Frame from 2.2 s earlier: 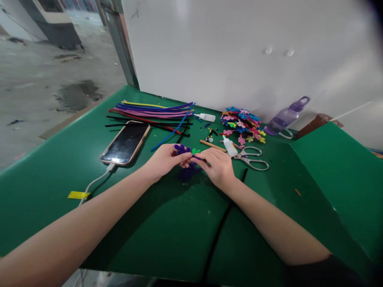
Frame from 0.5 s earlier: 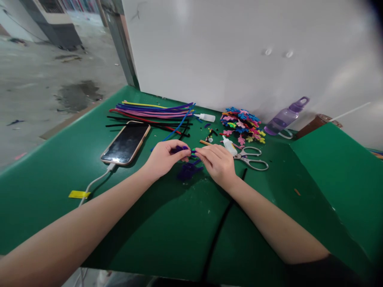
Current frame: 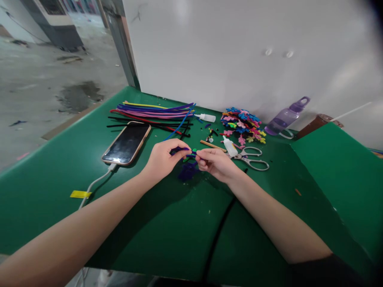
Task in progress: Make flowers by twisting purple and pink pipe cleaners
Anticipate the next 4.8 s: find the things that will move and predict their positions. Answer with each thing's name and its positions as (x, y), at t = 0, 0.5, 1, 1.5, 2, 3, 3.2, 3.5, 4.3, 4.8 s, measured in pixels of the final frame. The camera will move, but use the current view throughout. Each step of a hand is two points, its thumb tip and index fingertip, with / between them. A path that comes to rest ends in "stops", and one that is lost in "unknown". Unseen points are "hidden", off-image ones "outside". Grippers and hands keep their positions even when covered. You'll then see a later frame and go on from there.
purple pipe cleaner flower: (184, 151) (189, 149) (186, 148) (187, 149) (192, 150) (198, 149) stops
left hand: (191, 151)/(191, 153) (186, 143)/(190, 148) (191, 150)/(189, 148) (191, 150)/(191, 146) (191, 149)/(192, 149) (196, 157)/(194, 154) (196, 157)/(195, 155) (196, 158)/(196, 157) (195, 158)/(195, 156) (195, 156)/(193, 159)
right hand: (198, 153)/(198, 161) (202, 155)/(197, 152) (200, 153)/(197, 157) (202, 151)/(201, 157) (201, 153)/(197, 151) (198, 155)/(201, 163) (197, 155)/(202, 164) (199, 153)/(200, 160) (199, 153)/(199, 160) (203, 150)/(201, 157)

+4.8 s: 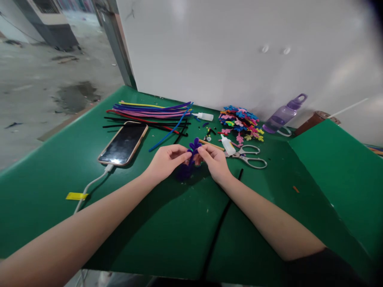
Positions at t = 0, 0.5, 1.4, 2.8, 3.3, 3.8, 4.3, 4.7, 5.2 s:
right hand: (199, 149)/(198, 156) (201, 147)/(198, 155) (198, 150)/(197, 155) (195, 153)/(192, 152) (196, 153)/(195, 152) (194, 154)/(194, 153) stops

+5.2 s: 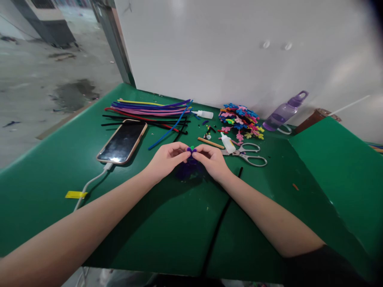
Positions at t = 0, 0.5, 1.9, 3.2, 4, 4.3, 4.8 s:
left hand: (192, 153)/(192, 153) (191, 154)/(191, 154) (190, 156)/(189, 157) (185, 144)/(187, 147) (186, 145)/(186, 152) (187, 147)/(187, 156) (188, 149)/(188, 155)

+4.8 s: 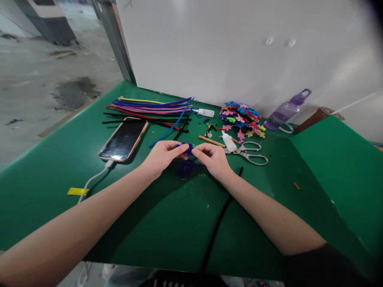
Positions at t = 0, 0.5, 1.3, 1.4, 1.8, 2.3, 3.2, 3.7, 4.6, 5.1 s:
right hand: (193, 151)/(194, 155) (193, 150)/(193, 156) (195, 154)/(189, 148) (194, 154)/(189, 148) (195, 152)/(191, 145) (195, 152)/(193, 145) (194, 153)/(190, 144) (194, 153)/(189, 145) (195, 152)/(192, 140) (196, 151)/(192, 142)

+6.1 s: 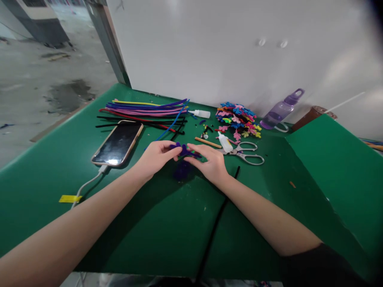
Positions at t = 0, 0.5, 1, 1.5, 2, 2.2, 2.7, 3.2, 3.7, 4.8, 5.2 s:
purple pipe cleaner flower: (184, 150) (183, 149) (184, 143) (180, 158) (180, 166) stops
blue pipe cleaner: (168, 130) (168, 130) (168, 130) (168, 130) (168, 130) (168, 130) (168, 130) (168, 130) (167, 125) (202, 139) (203, 143)
left hand: (183, 149)/(182, 156) (183, 147)/(181, 155) (174, 142)/(175, 141) (174, 156)/(179, 151) (176, 153)/(179, 149) (175, 155)/(179, 147) (171, 148)/(177, 145) (179, 150)/(179, 145) (166, 141)/(165, 136) (162, 137)/(167, 131) (166, 138)/(167, 132)
right hand: (188, 159)/(186, 147) (193, 154)/(188, 149) (198, 147)/(194, 144) (192, 157)/(187, 154) (188, 166)/(185, 158) (192, 154)/(190, 152) (195, 149)/(192, 151) (196, 148)/(193, 150) (197, 148)/(193, 148) (199, 146)/(198, 138) (198, 145)/(196, 145)

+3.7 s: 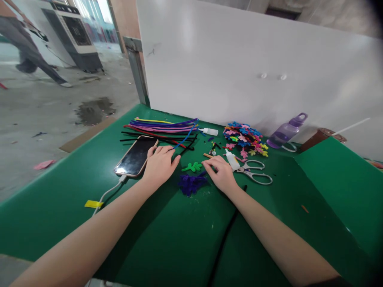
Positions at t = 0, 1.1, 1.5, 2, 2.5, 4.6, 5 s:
blue pipe cleaner: (181, 143) (212, 157) (212, 161) (209, 161) (205, 161) (200, 159) (200, 159)
purple pipe cleaner: hidden hidden hidden hidden hidden (233, 176) (244, 169)
left hand: (179, 157)/(178, 152) (177, 154)/(181, 148) (179, 154)/(180, 149) (178, 138)/(174, 127) (172, 132)/(173, 130) (218, 172)/(224, 170) (202, 159)/(201, 163)
right hand: (207, 165)/(203, 165) (209, 163)/(208, 156) (207, 162)/(205, 162) (211, 162)/(211, 150) (209, 162)/(209, 151) (210, 159)/(205, 156) (219, 158)/(205, 165)

